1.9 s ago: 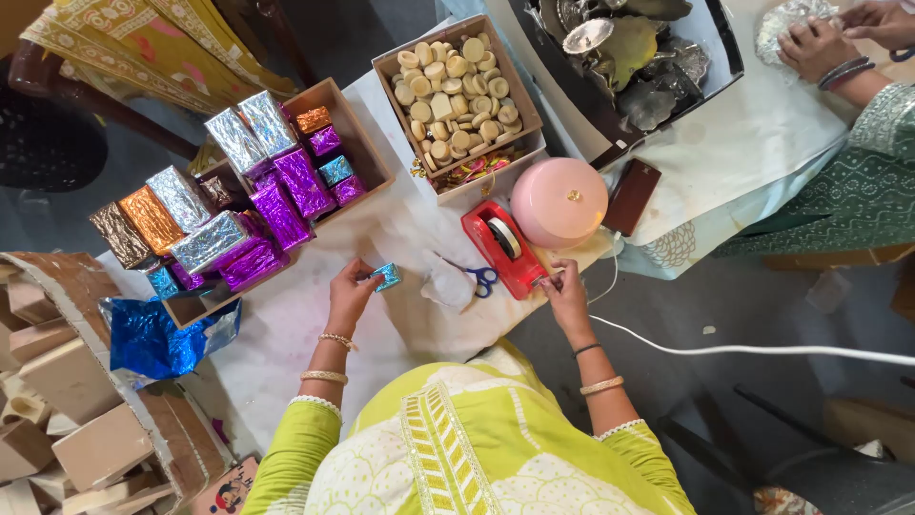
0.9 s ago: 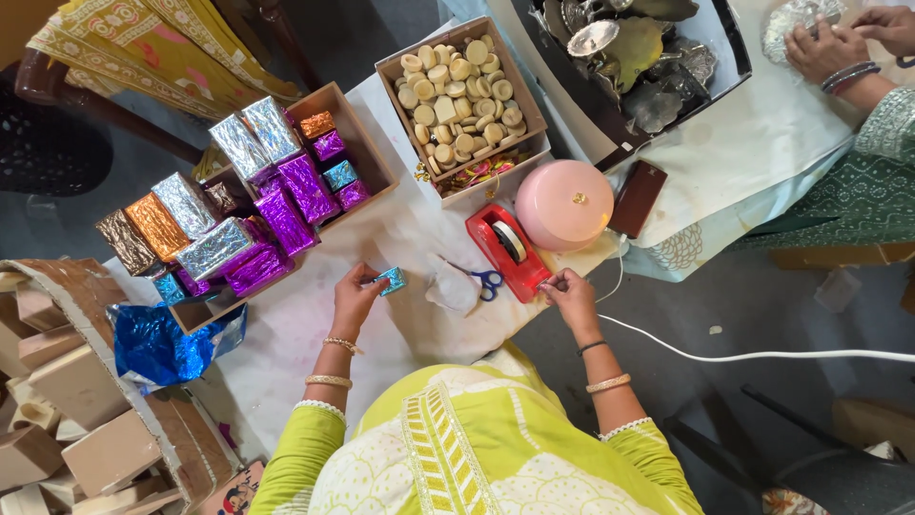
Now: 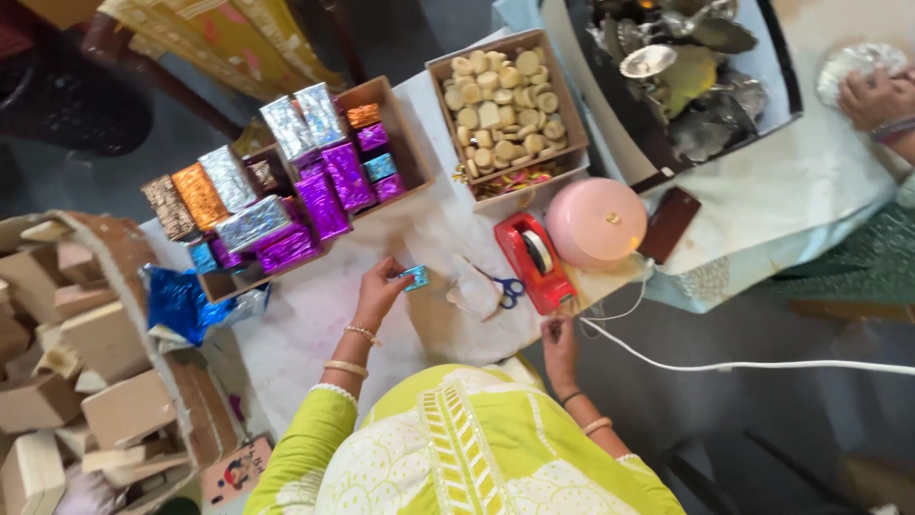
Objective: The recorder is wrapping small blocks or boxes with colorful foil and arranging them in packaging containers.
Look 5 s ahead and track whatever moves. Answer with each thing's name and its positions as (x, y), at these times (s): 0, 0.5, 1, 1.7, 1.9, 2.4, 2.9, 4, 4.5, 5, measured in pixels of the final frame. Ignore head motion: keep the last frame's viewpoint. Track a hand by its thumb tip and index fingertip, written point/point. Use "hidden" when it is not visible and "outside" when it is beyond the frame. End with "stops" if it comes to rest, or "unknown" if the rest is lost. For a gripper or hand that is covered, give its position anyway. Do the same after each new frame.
light blue foil-wrapped block: (413, 278) (411, 278) (408, 279) (415, 278) (415, 280) (414, 279) (413, 280) (421, 136) (370, 89) (377, 94)
left hand: (412, 277)/(403, 274) (411, 278)/(403, 274) (411, 275)/(401, 274) (411, 278)/(401, 276) (412, 280)/(400, 277) (396, 273)/(397, 268) (409, 286)/(398, 271) (381, 316)/(361, 285) stops
right hand: (543, 324)/(549, 320) (421, 282)/(426, 270) (412, 272)/(409, 266) (419, 262)/(420, 252) (431, 249)/(431, 247) (420, 264)/(420, 261) (443, 258)/(435, 255) (435, 154)/(440, 130) (383, 99)/(367, 74) (378, 103)/(378, 82)

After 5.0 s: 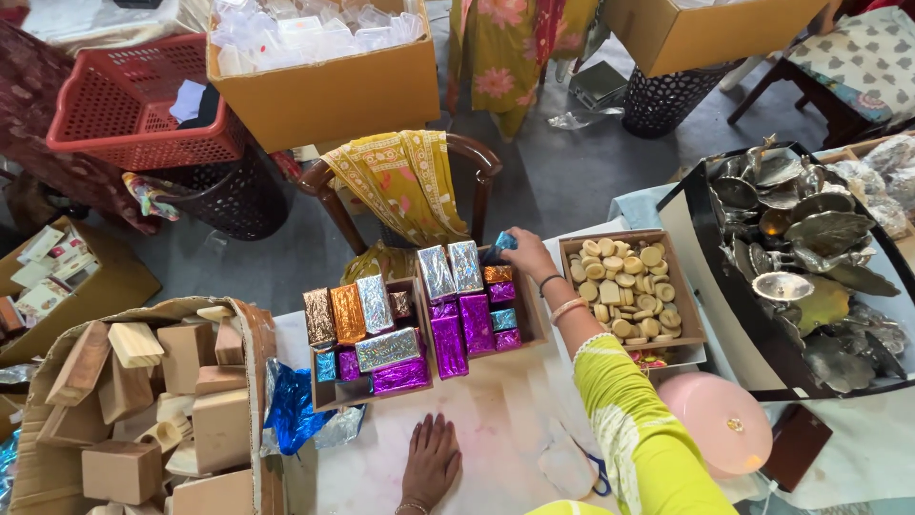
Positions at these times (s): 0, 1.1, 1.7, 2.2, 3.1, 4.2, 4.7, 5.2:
right hand: (502, 251)/(506, 234) (518, 251)/(521, 236) (496, 242)/(502, 219) (490, 269)/(497, 247) (503, 266)/(500, 261) (520, 272)/(511, 266) (528, 448)/(524, 431) (528, 403)/(534, 400)

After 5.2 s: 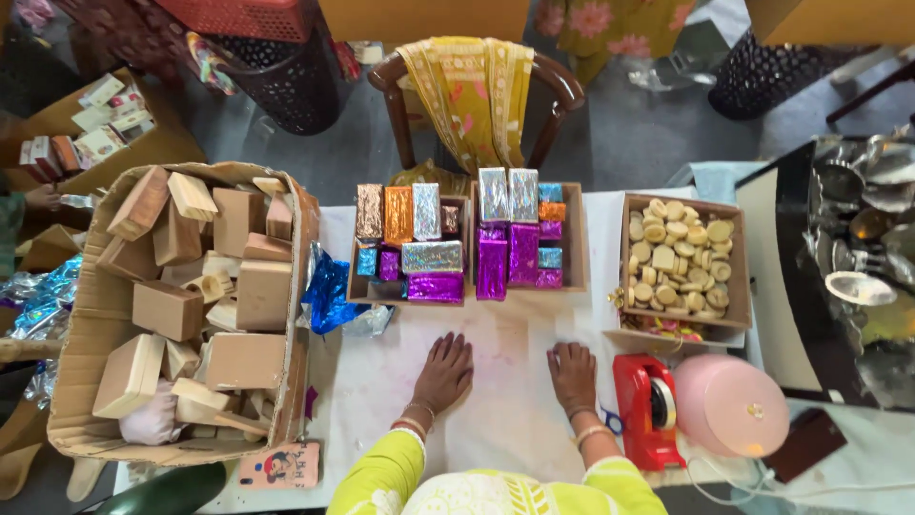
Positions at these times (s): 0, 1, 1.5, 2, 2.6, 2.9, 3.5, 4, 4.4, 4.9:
silver foil-wrapped block: (432, 256) (432, 256) (432, 256) (432, 256) (432, 256) (432, 256) (385, 246) (387, 255) stops
left hand: (470, 372)/(467, 344) (470, 371)/(468, 343) (471, 373)/(469, 344) (471, 372)/(470, 344) (447, 324)/(443, 310) (433, 269)/(418, 236) (384, 265)/(369, 230) (372, 266)/(377, 233) (396, 271)/(377, 240) (384, 273)/(381, 242)

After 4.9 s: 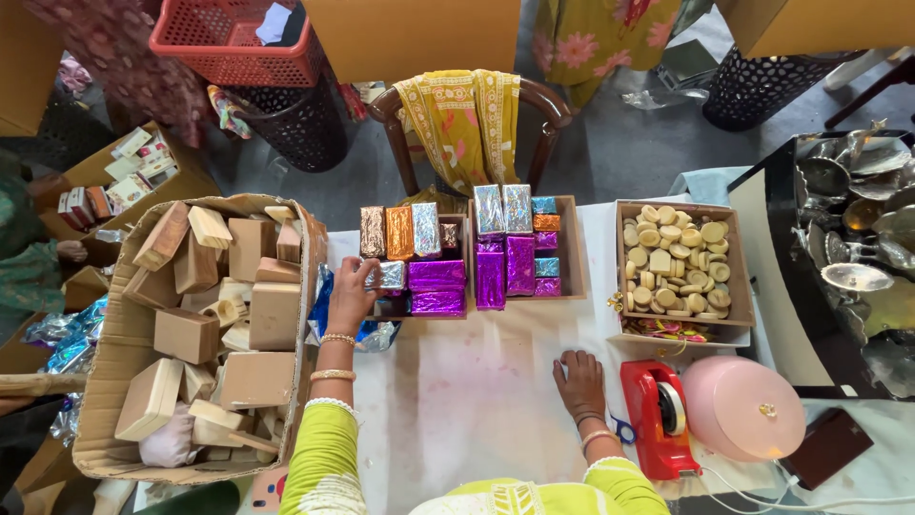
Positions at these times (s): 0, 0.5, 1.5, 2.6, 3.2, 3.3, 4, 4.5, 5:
silver foil-wrapped block: (386, 275) (387, 274) hidden hidden hidden hidden (362, 304) stops
purple foil-wrapped block: (436, 273) (436, 273) (436, 273) (398, 282) (387, 302) (387, 302) hidden hidden hidden
left hand: (382, 291)/(376, 262) (384, 292)/(371, 256) (393, 298)/(371, 290) (397, 298)/(383, 271) (391, 299)/(373, 299) (390, 298)/(373, 298) (409, 298)/(400, 293) (406, 302)/(391, 289) (407, 300)/(390, 294)

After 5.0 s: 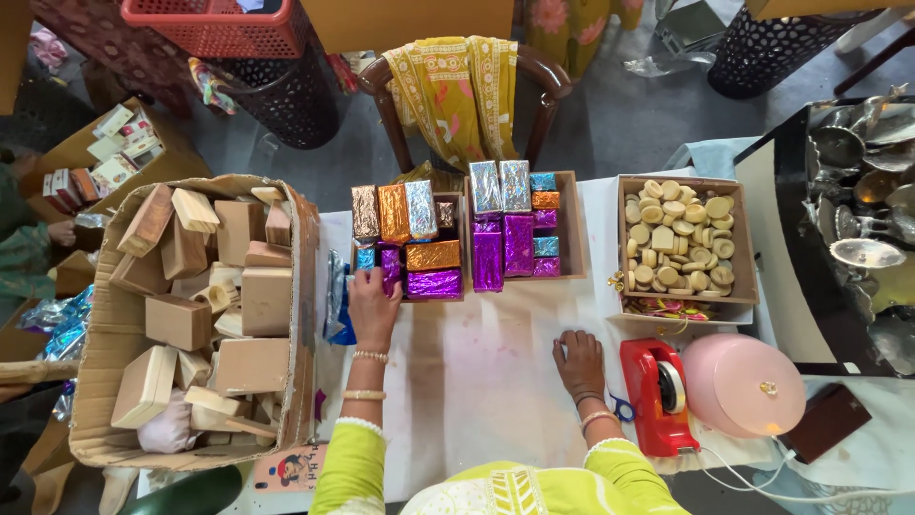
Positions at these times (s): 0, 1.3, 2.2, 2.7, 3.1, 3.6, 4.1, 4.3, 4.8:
purple foil-wrapped block: hidden (442, 226) (447, 222) (445, 231) (449, 233) (446, 240) (448, 308) (465, 369) (460, 379)
left hand: (400, 284)/(383, 278) (441, 236)/(450, 211) (444, 229)/(459, 206) (439, 242)/(429, 188) (447, 246)/(425, 196) (452, 254)/(424, 201) (447, 331)/(440, 292) (458, 386)/(462, 350) (452, 338)/(440, 311)
right hand: (557, 344)/(563, 341) (556, 349)/(563, 346) (556, 350)/(563, 347) (559, 349)/(566, 347) (560, 345)/(567, 343) (465, 237)/(466, 228) (412, 212)/(406, 182) (407, 213)/(404, 183) (466, 258)/(477, 258)

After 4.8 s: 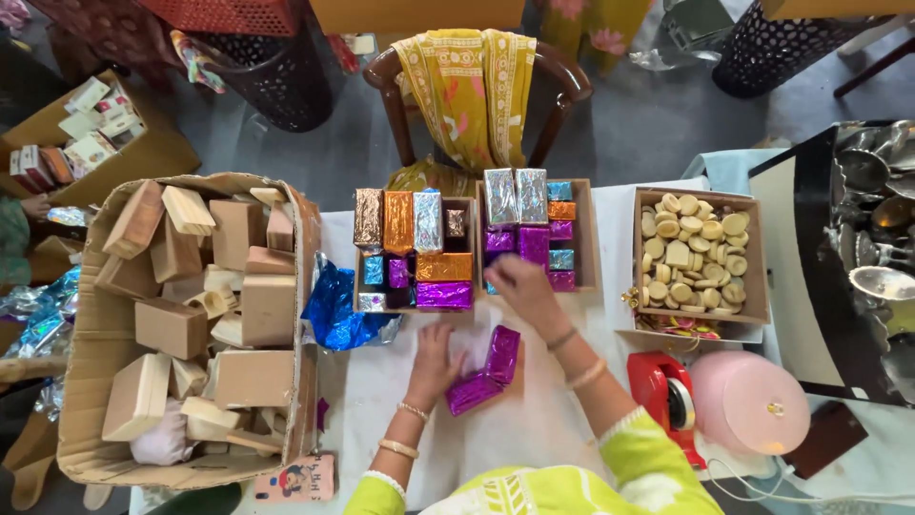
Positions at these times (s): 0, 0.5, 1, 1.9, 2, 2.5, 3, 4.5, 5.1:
purple foil-wrapped block: (502, 355) (504, 358) (513, 350) (484, 321) (469, 313) (439, 300) stops
brown foil-wrapped block: (455, 222) (455, 222) (455, 222) (455, 222) (455, 222) (455, 222) hidden (512, 310) (529, 347)
left hand: (464, 353)/(453, 325) (405, 260)/(388, 216) (403, 259)/(390, 221) (407, 265)/(390, 219) (410, 264)/(390, 219) (428, 245)/(389, 230) (433, 251)/(389, 223) (412, 240)/(382, 224) (405, 311)/(404, 310)
right hand: (486, 275)/(496, 275) (504, 403)/(489, 368) (507, 382)/(513, 349) (503, 326)/(506, 306) (485, 317)/(491, 297) (449, 305)/(456, 283) (450, 237)/(446, 203) (519, 334)/(537, 300) (531, 372)/(550, 340)

